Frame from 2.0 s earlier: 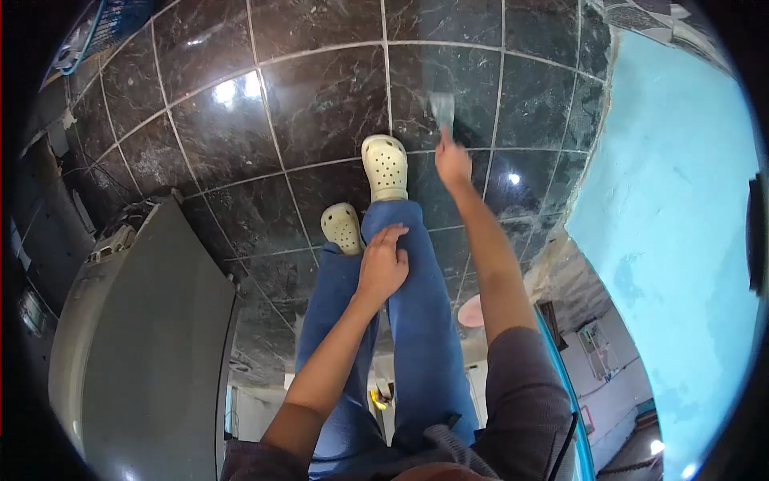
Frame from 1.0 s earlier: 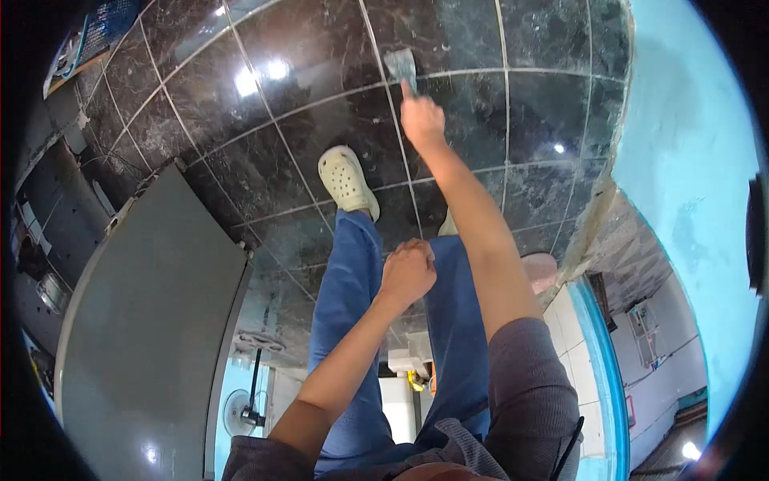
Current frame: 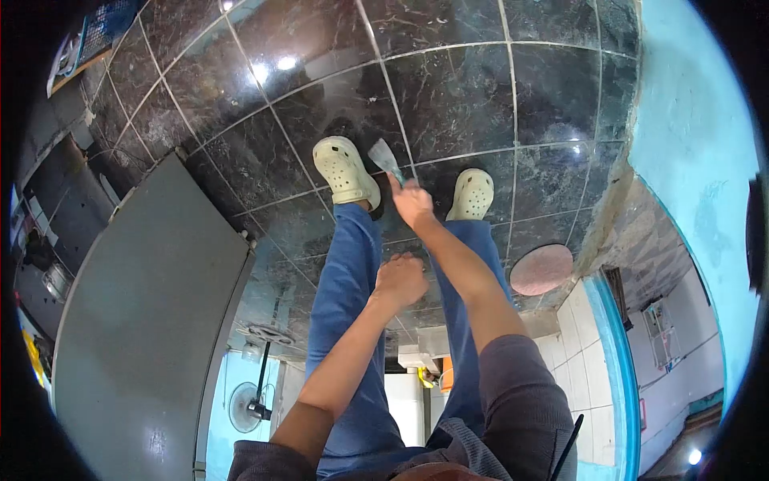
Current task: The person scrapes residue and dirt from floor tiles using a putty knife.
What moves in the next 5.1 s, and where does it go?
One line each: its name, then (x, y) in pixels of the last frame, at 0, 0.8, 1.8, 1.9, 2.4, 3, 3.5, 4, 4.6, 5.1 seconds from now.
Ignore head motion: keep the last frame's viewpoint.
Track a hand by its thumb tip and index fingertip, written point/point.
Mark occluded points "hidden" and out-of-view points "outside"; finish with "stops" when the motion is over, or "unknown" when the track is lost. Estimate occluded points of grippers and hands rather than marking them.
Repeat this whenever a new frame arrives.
metal putty knife with teal handle: (389, 164) (473, 130) (525, 147) (526, 161) (528, 119) (554, 105) (605, 143) (621, 133) (624, 139) (619, 152)
left hand: (414, 280)/(413, 275) (441, 279)/(435, 276) (463, 271)/(461, 267) (466, 264)/(462, 259) (482, 268)/(479, 259) (484, 237)/(482, 235) (493, 244)/(492, 236) (574, 259)/(571, 249) (559, 273)/(552, 261) (553, 274)/(545, 262)
right hand: (405, 193)/(391, 172) (459, 159)/(471, 138) (521, 179)/(527, 160) (519, 191)/(525, 171) (523, 147)/(525, 127) (549, 121)/(551, 109) (597, 144)/(598, 143) (613, 132)/(616, 130) (618, 137)/(619, 139) (614, 153)/(618, 155)

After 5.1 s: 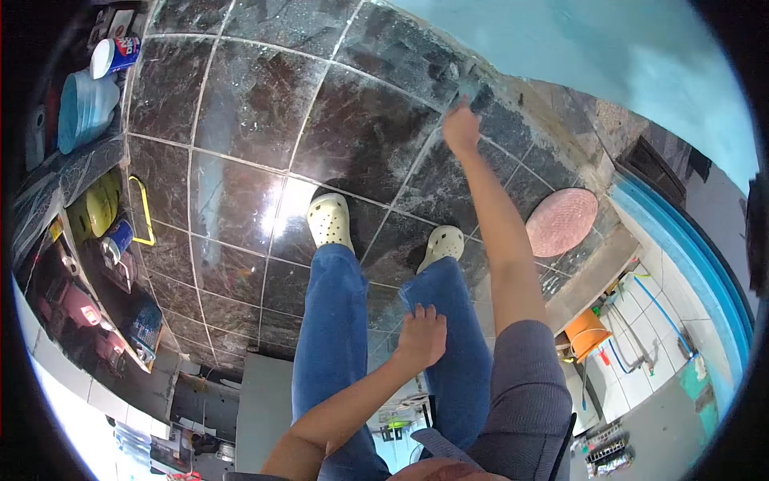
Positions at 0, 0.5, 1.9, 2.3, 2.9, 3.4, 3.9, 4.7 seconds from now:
metal putty knife with teal handle: (464, 97) (495, 114) (531, 153) (531, 154) (536, 154) (477, 182) (449, 227) (501, 265)
left hand: (436, 333)/(435, 320) (442, 331)/(441, 316) (454, 334)/(453, 318) (462, 337)/(461, 321) (468, 334)/(465, 321) (457, 342)/(457, 327) (428, 355)/(422, 343) (424, 363)/(422, 350)
right hand: (456, 110)/(471, 98) (482, 128)/(496, 117) (521, 164)/(529, 155) (518, 164)/(529, 156) (530, 164)/(538, 158) (465, 205)/(476, 188) (440, 253)/(448, 234) (497, 269)/(501, 266)

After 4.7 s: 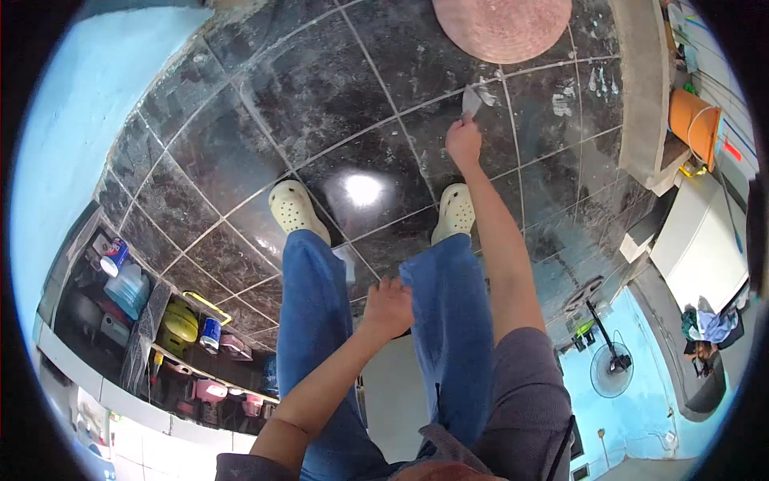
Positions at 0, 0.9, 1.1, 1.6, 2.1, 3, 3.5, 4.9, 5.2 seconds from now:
metal putty knife with teal handle: (470, 109) (407, 150) (403, 145) (395, 155) (372, 174) (294, 175) (291, 206) (390, 220) (385, 214)
left hand: (404, 310)/(402, 292) (415, 300)/(412, 287) (416, 308)/(414, 289) (398, 292)/(397, 276) (429, 322)/(429, 310) (408, 336)/(409, 323) (432, 342)/(436, 327) (387, 344)/(379, 335) (446, 324)/(432, 311)
right hand: (464, 119)/(474, 110) (418, 186)/(414, 160) (410, 185)/(409, 160) (404, 182)/(400, 160) (394, 195)/(379, 178) (312, 190)/(301, 172) (310, 221)/(298, 206) (414, 230)/(395, 218) (418, 224)/(397, 214)

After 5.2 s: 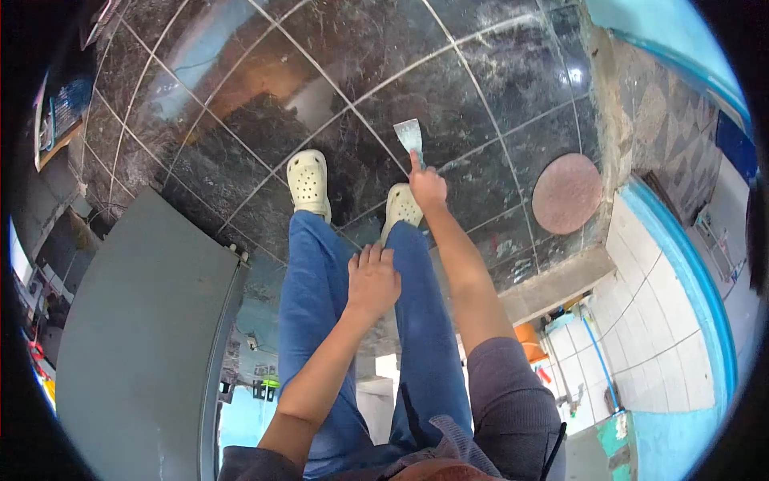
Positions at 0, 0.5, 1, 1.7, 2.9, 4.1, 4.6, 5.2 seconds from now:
metal putty knife with teal handle: (412, 143) (413, 167) (456, 178) (460, 183) (355, 147) (265, 363) hidden hidden
left hand: (391, 272)/(388, 249) (374, 262)/(369, 234) (381, 279)/(383, 257) (393, 278)/(396, 258) (367, 307)/(372, 298) outside/(293, 470) unknown
right hand: (415, 180)/(418, 156) (411, 190)/(414, 169) (443, 193)/(453, 185) (444, 198)/(454, 188) (365, 174)/(358, 152) (321, 392)/(356, 364) unknown

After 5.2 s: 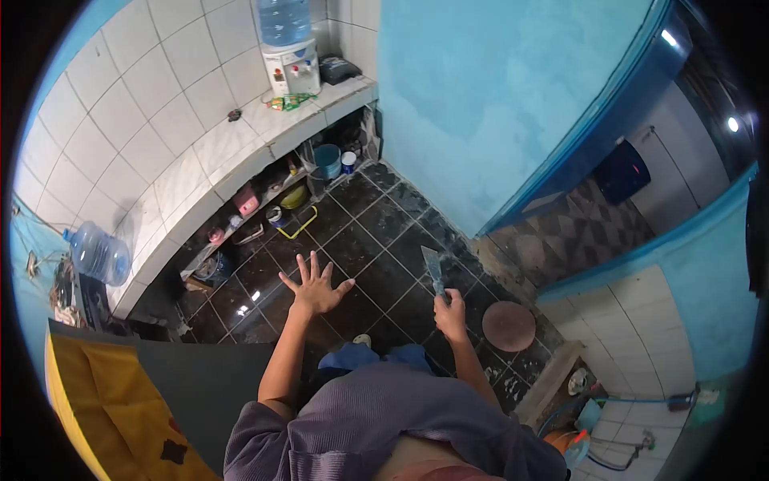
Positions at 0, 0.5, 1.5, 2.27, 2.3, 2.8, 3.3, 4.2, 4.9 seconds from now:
metal putty knife with teal handle: (435, 272) (473, 271) (444, 296) (432, 293) (438, 299) (497, 367) (542, 432) (502, 408) (513, 393)
left hand: (354, 283)/(327, 264) (379, 279)/(351, 257) (418, 334)/(416, 332) (409, 317)/(406, 320) (413, 323)/(410, 325) (472, 387)/(458, 384) (522, 449)/(519, 440) (483, 424)/(480, 419) (485, 426)/(483, 422)
right hand: (441, 295)/(446, 291) (468, 297)/(480, 292) (431, 319)/(425, 312) (428, 365)/(441, 359) (424, 362)/(438, 355) (459, 390)/(489, 385) (531, 446)/(531, 442) (499, 412)/(500, 410) (506, 396)/(507, 397)

